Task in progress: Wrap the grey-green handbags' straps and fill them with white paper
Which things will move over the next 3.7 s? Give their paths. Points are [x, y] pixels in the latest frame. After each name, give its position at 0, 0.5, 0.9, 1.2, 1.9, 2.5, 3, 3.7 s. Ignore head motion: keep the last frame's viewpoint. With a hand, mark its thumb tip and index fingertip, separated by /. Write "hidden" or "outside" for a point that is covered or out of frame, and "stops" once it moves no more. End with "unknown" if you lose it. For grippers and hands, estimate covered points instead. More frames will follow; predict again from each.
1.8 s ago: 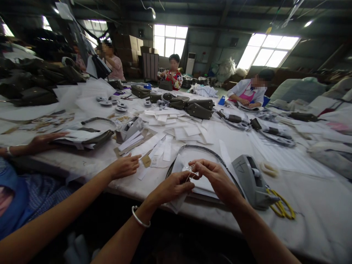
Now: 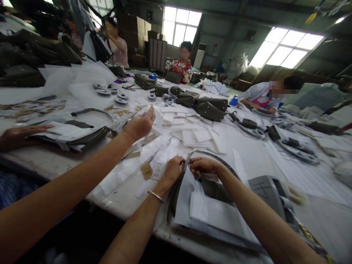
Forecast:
left hand: [183, 165]/[187, 165] [183, 162]/[182, 163] [184, 158]/[182, 161] [182, 156]/[181, 158] [183, 157]/[182, 156] [178, 155]/[176, 158] [184, 158]/[180, 160] [175, 153]/[182, 160]
right hand: [192, 170]/[189, 169] [196, 169]/[189, 165] [191, 162]/[191, 162] [182, 161]/[185, 166] [184, 160]/[187, 161] [182, 158]/[181, 157] [192, 159]/[189, 159] [208, 174]/[205, 170]

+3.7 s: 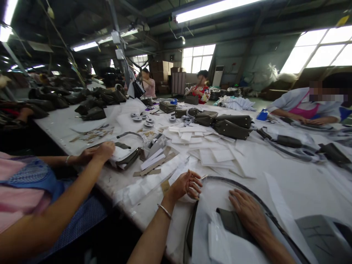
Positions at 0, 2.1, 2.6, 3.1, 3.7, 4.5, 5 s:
coiled paper-wrapped strap: hidden [189, 120] [186, 124] [200, 118] [210, 187] [215, 186] [213, 186]
coiled paper-wrapped strap: hidden [185, 117] [183, 118] [194, 110] [198, 173] [192, 169] [189, 168]
left hand: [190, 170]/[199, 178] [189, 123]/[188, 121] [184, 122]/[182, 118] [197, 119]/[194, 115] [207, 184]/[198, 172] [200, 173]/[192, 170] [205, 173]/[207, 167]

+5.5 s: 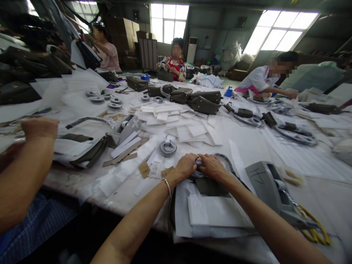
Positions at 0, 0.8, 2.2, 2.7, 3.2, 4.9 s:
right hand: [198, 166]/[197, 155] [198, 167]/[199, 163] [197, 162]/[200, 164] [155, 160]/[153, 161] [148, 162]/[147, 163] [153, 160]/[152, 163]

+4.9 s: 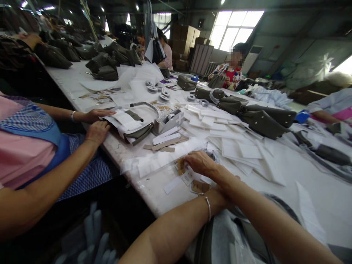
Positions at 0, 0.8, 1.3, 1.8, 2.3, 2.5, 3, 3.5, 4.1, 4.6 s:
coiled paper-wrapped strap: hidden [245, 204] [249, 206] [249, 206] [249, 206] [249, 206] [249, 206] [249, 206] [244, 202] [239, 197]
brown cardboard strip: hidden [225, 150] [271, 166] [250, 169] [241, 158] [207, 137] [201, 128] [270, 189] [263, 210] hidden
brown cardboard strip: hidden [225, 149] [270, 166] [258, 163] [251, 164] [253, 158] [219, 164] [190, 169] stops
right hand: [190, 162]/[187, 164] [232, 144]/[231, 147] [276, 165]/[266, 162] [252, 163]/[250, 154] [253, 162]/[247, 155] [256, 155]/[250, 149] [215, 165]/[209, 151] [278, 198]/[264, 181] [290, 219]/[287, 217] [301, 235]/[296, 229]

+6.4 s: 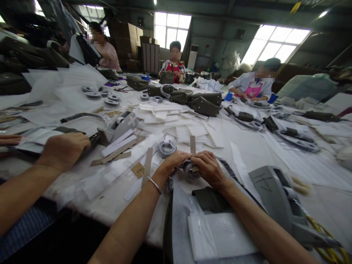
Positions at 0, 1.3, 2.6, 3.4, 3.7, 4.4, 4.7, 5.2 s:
coiled paper-wrapped strap: [191, 171] [192, 176] [198, 175] [196, 176] [196, 175] [197, 177] [197, 176] [197, 181]
brown cardboard strip: [193, 148] [192, 155] [201, 159] [201, 163] [199, 157] [201, 162] stops
left hand: [193, 155]/[191, 162] [192, 163]/[190, 166] [200, 165]/[198, 163] [197, 164]/[196, 162] [196, 164]/[194, 162] [197, 163]/[194, 163] [198, 161]/[193, 163] [199, 173]/[198, 168]
right hand: [197, 162]/[190, 161] [194, 163]/[193, 166] [199, 160]/[199, 164] [200, 162]/[198, 164] [204, 161]/[204, 158] [199, 166]/[199, 166] [199, 163]/[199, 166] [200, 168]/[200, 170]

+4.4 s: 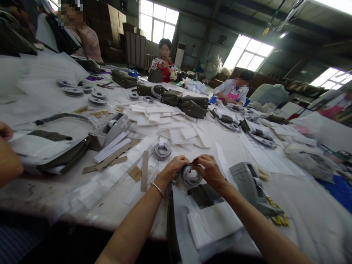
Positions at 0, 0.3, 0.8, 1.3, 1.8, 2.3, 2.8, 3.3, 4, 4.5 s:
brown cardboard strip: [195, 162] [194, 160] [195, 160] [194, 162] [192, 160] [193, 159] [193, 159] [192, 170] [190, 174] [190, 174]
left hand: [191, 164]/[188, 164] [192, 162]/[188, 163] [193, 172]/[191, 167] [190, 173]/[189, 168] [189, 172]/[188, 164] [189, 173]/[192, 167] [190, 172]/[191, 168] [188, 169]/[187, 168] [189, 172]/[191, 171] [193, 173]/[190, 170]
right hand: [193, 166]/[193, 167] [193, 164]/[193, 166] [193, 168]/[194, 169] [192, 168]/[193, 162] [190, 169]/[192, 166] [190, 166]/[197, 165] [190, 163]/[193, 165] [193, 170]/[189, 170] [197, 176]/[187, 173] [197, 176]/[190, 171]

